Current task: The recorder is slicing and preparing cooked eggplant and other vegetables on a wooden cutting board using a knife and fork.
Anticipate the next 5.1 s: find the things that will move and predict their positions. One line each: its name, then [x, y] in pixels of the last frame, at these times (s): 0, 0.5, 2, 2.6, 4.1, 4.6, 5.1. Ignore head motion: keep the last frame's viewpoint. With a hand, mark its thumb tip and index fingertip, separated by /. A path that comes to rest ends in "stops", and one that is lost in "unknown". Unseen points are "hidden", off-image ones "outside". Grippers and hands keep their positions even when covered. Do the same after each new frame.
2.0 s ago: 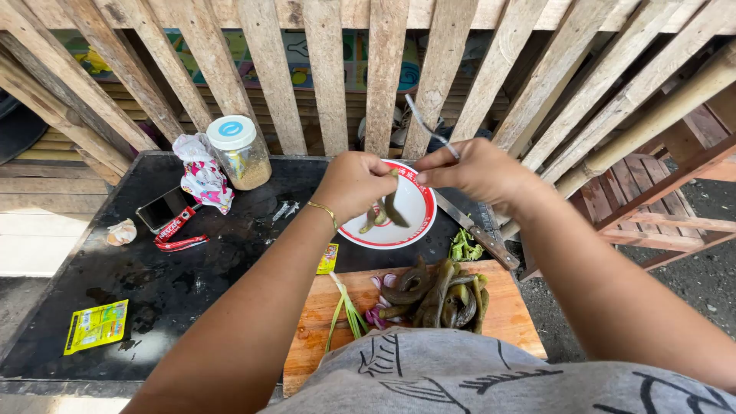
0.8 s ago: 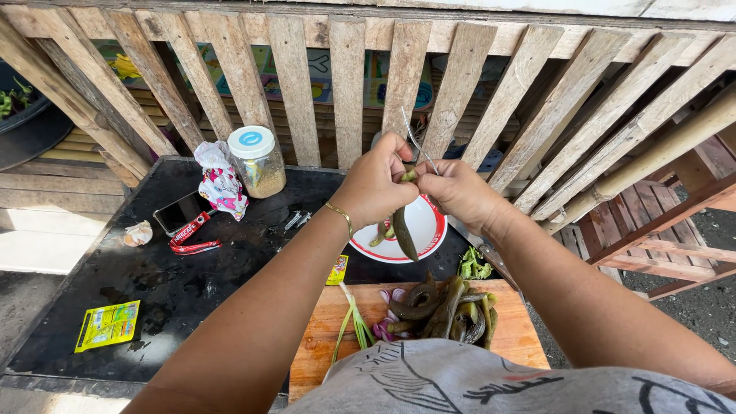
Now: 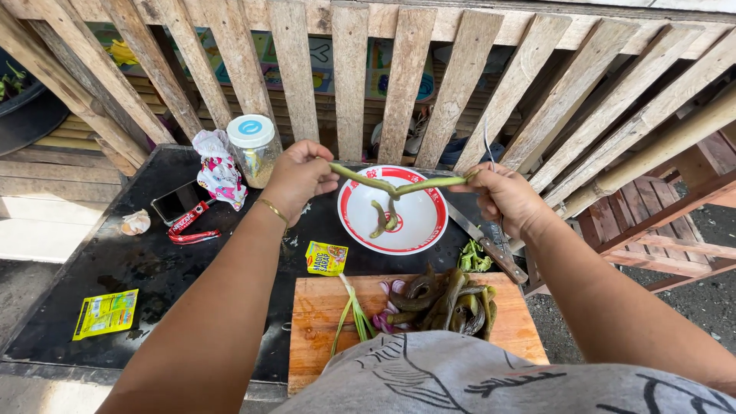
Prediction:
metal fork: [489, 149] [503, 157] [499, 280] [439, 279] [492, 287] [495, 292] [509, 295]
cooked slender eggplant: [396, 190] [340, 180] [379, 215] stops
left hand: [329, 164]/[329, 158] [327, 172]/[321, 162] [450, 271]/[437, 280] [375, 294]/[364, 295] [456, 280]/[450, 286] [465, 284]/[454, 262] [469, 280]/[454, 279]
right hand: [472, 178]/[471, 178] [485, 183]/[485, 184] [513, 303]/[514, 299] [442, 309]/[452, 308] [520, 290]/[518, 294] [522, 294]/[517, 295] [532, 301]/[531, 304]

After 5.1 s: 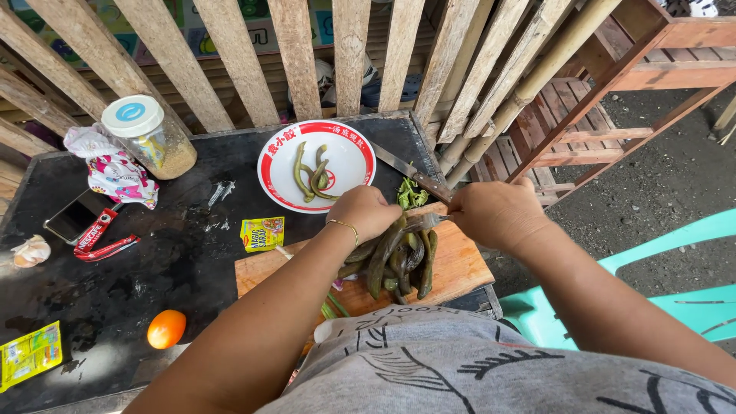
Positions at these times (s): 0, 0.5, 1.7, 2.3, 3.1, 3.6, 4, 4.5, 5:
metal fork: [432, 217] hidden [490, 151] [493, 132] [453, 134] [428, 113] [395, 73] [447, 152] [472, 224]
cooked slender eggplant: [427, 262] [427, 262] [448, 234] [448, 183] [423, 194] [395, 171] [362, 129] [329, 159] [327, 173]
left hand: [397, 212]/[385, 215] [390, 210]/[371, 219] [450, 208]/[442, 201] [461, 184]/[450, 184] [423, 190]/[417, 195] [362, 161]/[362, 168] [295, 129]/[295, 132] [337, 162]/[329, 184] [416, 204]/[399, 210]
right hand: [453, 217]/[454, 220] [500, 233]/[503, 231] [467, 192]/[469, 194] [467, 176]/[470, 180] [434, 178]/[433, 183] [415, 159]/[412, 161] [383, 123]/[382, 128] [441, 189]/[443, 190] [471, 251]/[470, 251]

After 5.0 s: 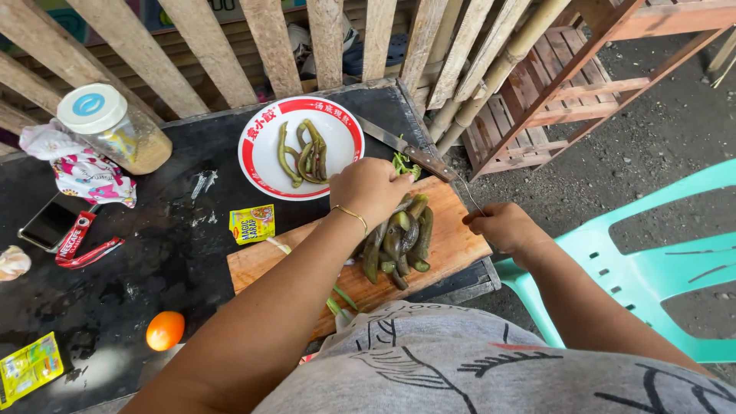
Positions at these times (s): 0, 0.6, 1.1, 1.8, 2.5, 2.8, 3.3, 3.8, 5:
metal fork: [469, 195] [417, 141] [408, 164] [388, 217] [309, 248] [353, 239] [365, 239] hidden hidden
kitchen knife with wooden handle: [405, 148] [405, 148] [483, 159] [513, 246] [555, 411] outside outside outside [724, 392]
cooked slender eggplant: hidden hidden hidden hidden hidden hidden [376, 245] [424, 235] [452, 242]
left hand: [410, 182]/[393, 189] [382, 211]/[360, 193] [415, 204]/[401, 207] [405, 220]/[405, 219] [317, 266]/[310, 269] [341, 258]/[337, 259] [348, 253]/[352, 251] [392, 241]/[395, 242] [437, 247]/[432, 238]
right hand: [470, 224]/[468, 223] [426, 176]/[434, 156] [449, 179]/[449, 170] [434, 279]/[415, 196] [450, 223]/[445, 219] [449, 259]/[446, 261] [414, 290]/[412, 296] [484, 281]/[485, 289] [520, 271]/[496, 231]

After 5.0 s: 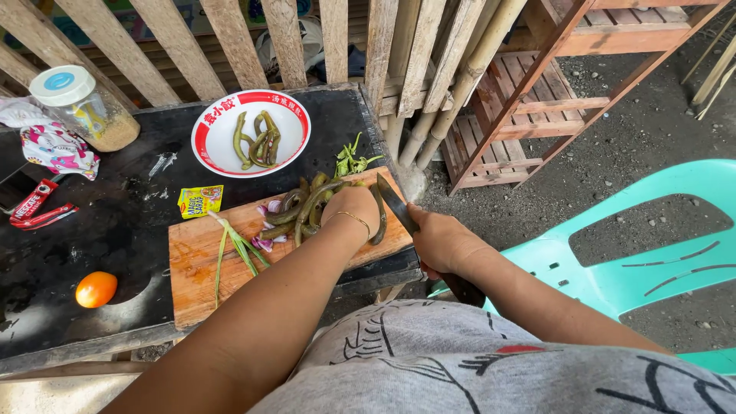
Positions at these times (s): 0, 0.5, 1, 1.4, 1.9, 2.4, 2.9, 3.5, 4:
kitchen knife with wooden handle: [408, 221] [392, 208] [396, 211] [401, 210] [407, 223] [414, 233] [410, 249] [417, 263] [425, 282]
cooked slender eggplant: [378, 215] [378, 213] [381, 216] [379, 215] [376, 195] [379, 205] [376, 208] [379, 217] [379, 216]
left hand: [361, 218]/[362, 212] [362, 211]/[361, 209] [365, 212]/[366, 210] [361, 215]/[362, 211] [371, 218]/[371, 217] [368, 231]/[367, 231] [361, 242]/[362, 240] [357, 254]/[358, 255] [353, 263]/[354, 262]
right hand: [423, 233]/[411, 200] [411, 228]/[402, 194] [412, 229]/[405, 196] [424, 241]/[411, 202] [426, 240]/[415, 206] [434, 252]/[423, 219] [433, 273]/[421, 234] [440, 291]/[429, 249] [447, 305]/[429, 264]

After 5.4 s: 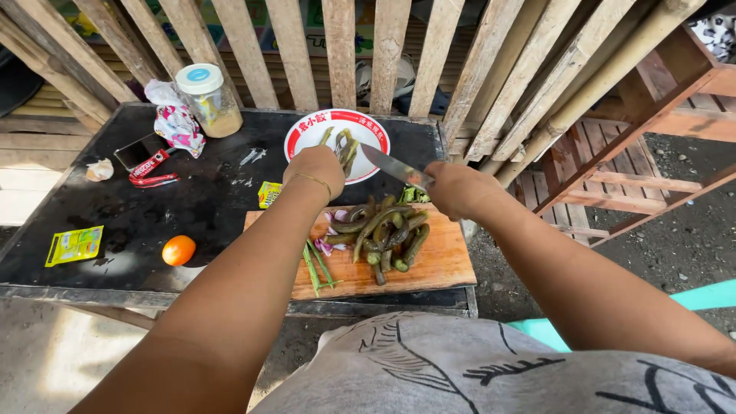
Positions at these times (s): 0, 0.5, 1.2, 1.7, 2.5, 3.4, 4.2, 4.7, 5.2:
kitchen knife with wooden handle: [405, 173] [510, 290] [510, 307] [515, 293] [512, 314] [500, 298] [515, 320] [509, 316] [506, 288]
cooked slender eggplant: [414, 246] [414, 246] [439, 245] [444, 245] [446, 247] [445, 239] [443, 246] stops
left hand: [329, 174]/[327, 172] [391, 245]/[388, 241] [415, 256]/[411, 257] [408, 262]/[407, 256] [418, 268]/[415, 264] [427, 268]/[422, 265] [409, 279]/[407, 280] [409, 278]/[407, 292] [408, 282]/[404, 294]
right hand: [438, 189]/[429, 175] [523, 292]/[515, 283] [518, 316]/[505, 308] [539, 310]/[531, 302] [533, 328]/[522, 320] [535, 311]/[526, 322] [543, 333]/[531, 335] [529, 328]/[519, 322] [525, 298]/[517, 303]

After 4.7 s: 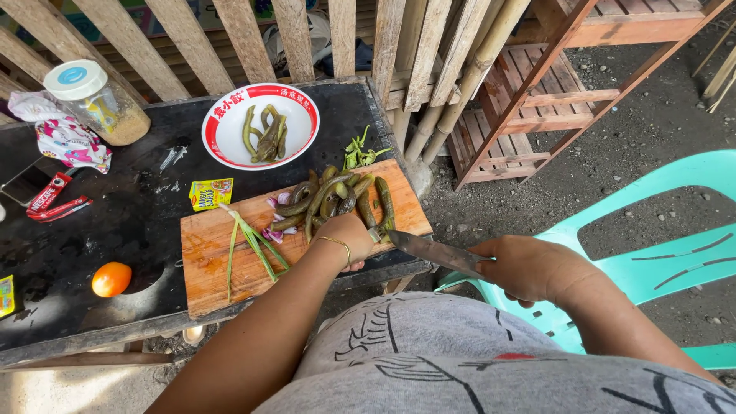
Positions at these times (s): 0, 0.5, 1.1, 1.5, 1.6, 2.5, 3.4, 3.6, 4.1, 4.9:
metal fork: [375, 235] [374, 234] hidden hidden hidden hidden hidden hidden [389, 223] [386, 225]
kitchen knife with wooden handle: [458, 260] [451, 233] [440, 214] [440, 211] [442, 210] [452, 202] [460, 243] [463, 246] [476, 232] [445, 218]
cooked slender eggplant: [385, 206] [385, 206] [386, 204] [384, 203] [385, 203] [390, 203] [390, 196] [391, 200] [394, 203] [391, 191]
left hand: [360, 245]/[361, 260] [360, 249]/[358, 262] [357, 222]/[355, 220] [367, 208]/[367, 207] [368, 209]/[366, 206] [372, 204]/[371, 202] [368, 232]/[370, 236] [363, 235]/[365, 238] [372, 246]/[372, 246] [375, 246]/[375, 251]
right hand: [477, 267]/[469, 263] [469, 239]/[464, 245] [461, 217]/[465, 229] [459, 213]/[453, 218] [466, 216]/[457, 221] [468, 209]/[465, 208] [480, 249]/[473, 246] [486, 253]/[478, 251] [495, 240]/[489, 232] [482, 226]/[466, 214]

